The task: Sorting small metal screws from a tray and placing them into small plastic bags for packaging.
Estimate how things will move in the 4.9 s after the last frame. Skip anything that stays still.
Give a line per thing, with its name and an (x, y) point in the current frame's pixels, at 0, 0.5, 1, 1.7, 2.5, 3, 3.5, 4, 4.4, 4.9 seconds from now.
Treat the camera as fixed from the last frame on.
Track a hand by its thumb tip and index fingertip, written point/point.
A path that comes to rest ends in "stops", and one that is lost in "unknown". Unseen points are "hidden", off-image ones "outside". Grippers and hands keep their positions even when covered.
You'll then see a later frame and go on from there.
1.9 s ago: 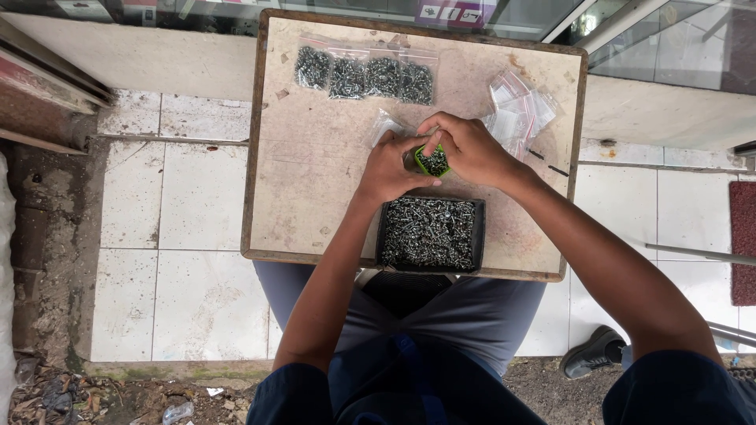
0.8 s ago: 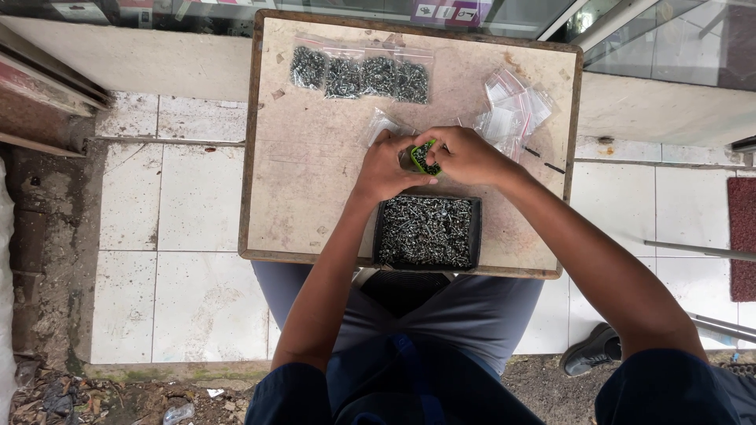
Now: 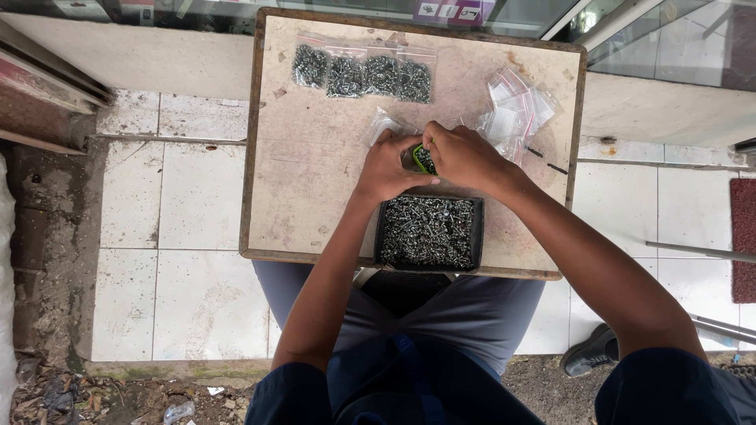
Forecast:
right hand: (432, 151)/(431, 147) (437, 163)/(432, 155) (439, 159)/(429, 148) (424, 164)/(426, 149) (420, 162)/(429, 148) (436, 163)/(431, 149) (427, 163)/(427, 149) (438, 167)/(430, 152) (430, 153)/(433, 140) (439, 138)/(436, 130)

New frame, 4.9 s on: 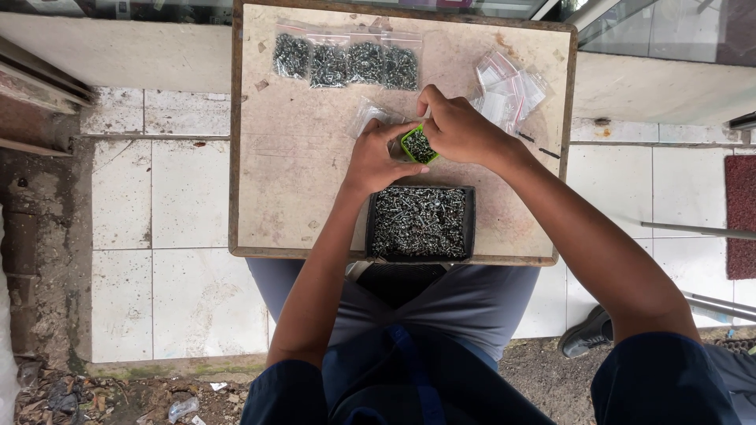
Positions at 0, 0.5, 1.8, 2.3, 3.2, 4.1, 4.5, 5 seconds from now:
right hand: (427, 125)/(423, 117) (430, 127)/(419, 123) (420, 177)/(410, 175) (422, 240)/(414, 208) (436, 237)/(432, 229) (452, 203)/(442, 207) (437, 201)/(429, 208) (436, 140)/(431, 142)

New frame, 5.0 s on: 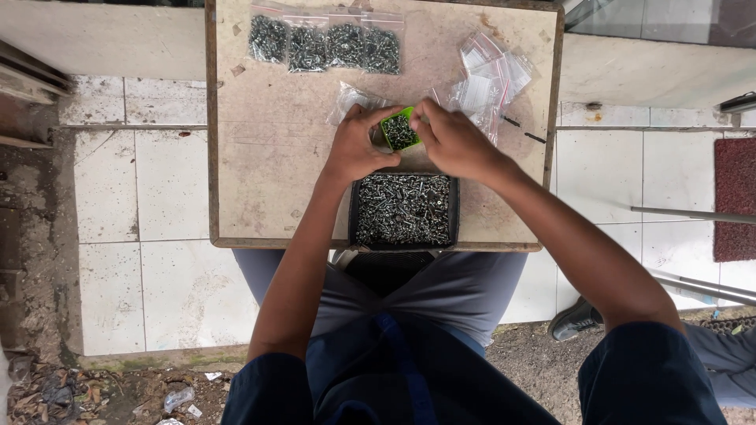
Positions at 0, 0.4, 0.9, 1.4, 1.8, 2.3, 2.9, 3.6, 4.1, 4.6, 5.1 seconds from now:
right hand: (419, 125)/(414, 127) (416, 116)/(414, 111) (400, 121)/(407, 110) (427, 112)/(417, 100) (394, 115)/(405, 110) (421, 116)/(408, 106) (413, 106)/(398, 96) (415, 112)/(403, 95) (413, 106)/(401, 96) (408, 200)/(389, 196) (384, 229)/(368, 224)

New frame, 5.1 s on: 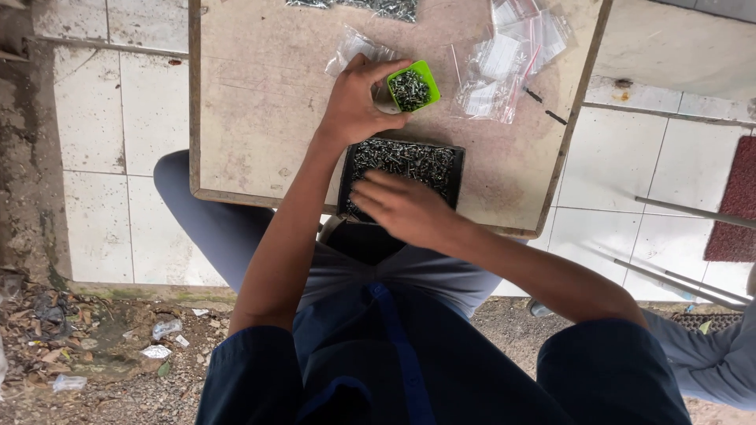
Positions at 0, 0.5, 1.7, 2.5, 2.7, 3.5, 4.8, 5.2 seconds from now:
small metal screw: hidden hidden (415, 148) (435, 66) (427, 72) (430, 78) (422, 88) (423, 79)
left hand: (407, 121)/(410, 60) (410, 118)/(412, 58) (409, 120)/(414, 61) (415, 124)/(413, 64) (420, 125)/(412, 65) stops
right hand: (378, 199)/(361, 192) (365, 209)/(360, 209) (416, 153)/(418, 139) (438, 74)/(434, 64) (431, 74)/(429, 64) (436, 79)/(429, 69) (429, 89)/(421, 83) (428, 82)/(421, 74)

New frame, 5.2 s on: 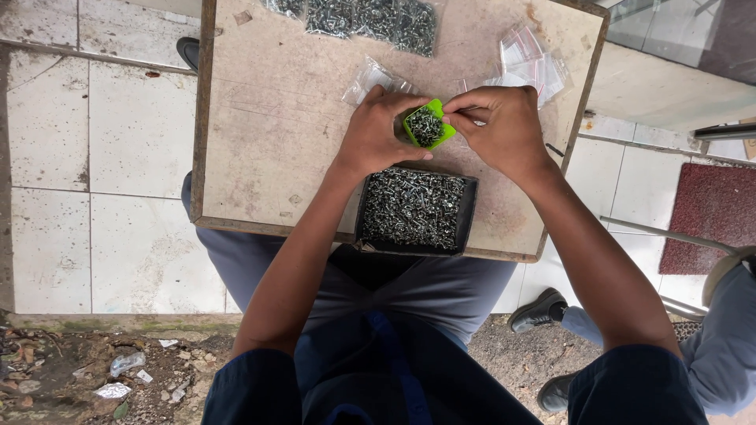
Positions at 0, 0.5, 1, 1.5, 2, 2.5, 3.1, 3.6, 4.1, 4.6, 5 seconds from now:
pinch of small metal screws: hidden hidden hidden hidden hidden hidden hidden hidden hidden (400, 208) (419, 201)
left hand: (437, 159)/(428, 103) (431, 162)/(428, 100) (431, 161)/(429, 100) (430, 161)/(429, 100) (432, 162)/(428, 100) (431, 161)/(428, 100) (434, 158)/(427, 103) (418, 154)/(429, 100) stops
right hand: (449, 118)/(445, 111) (447, 115)/(445, 102) (441, 115)/(442, 104) (441, 111)/(443, 102) (443, 115)/(445, 102) (449, 111)/(446, 102) (465, 115)/(464, 108) (408, 211)/(399, 202) (389, 218)/(382, 213) (404, 208)/(399, 204) (421, 201)/(421, 189)

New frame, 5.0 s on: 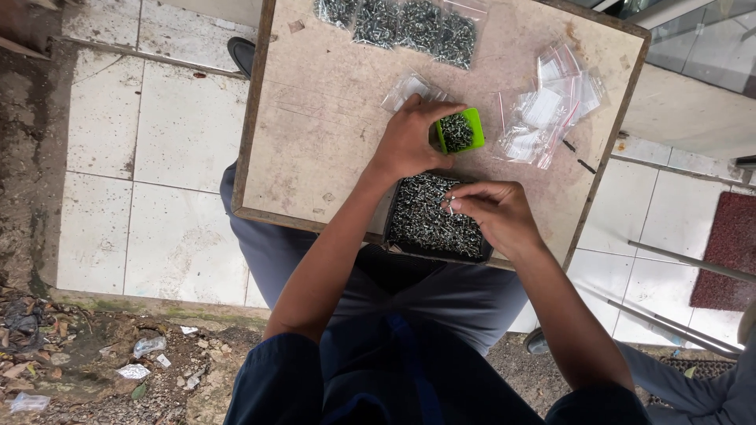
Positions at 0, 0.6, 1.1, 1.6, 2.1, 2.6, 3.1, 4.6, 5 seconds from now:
left hand: (451, 160)/(465, 107) (453, 158)/(464, 108) (451, 158)/(461, 105) (451, 157)/(462, 104) (451, 157)/(463, 105) (455, 156)/(461, 112) (461, 136)/(460, 124) (427, 119)/(425, 117) (427, 120)/(426, 117)
right hand: (451, 205)/(452, 194) (459, 179)/(444, 178) (466, 118)/(475, 112) (493, 116)/(488, 105) (488, 114)/(490, 109) (467, 118)/(466, 105) (505, 113)/(514, 99) (489, 127)/(477, 113) (474, 129)/(454, 93)

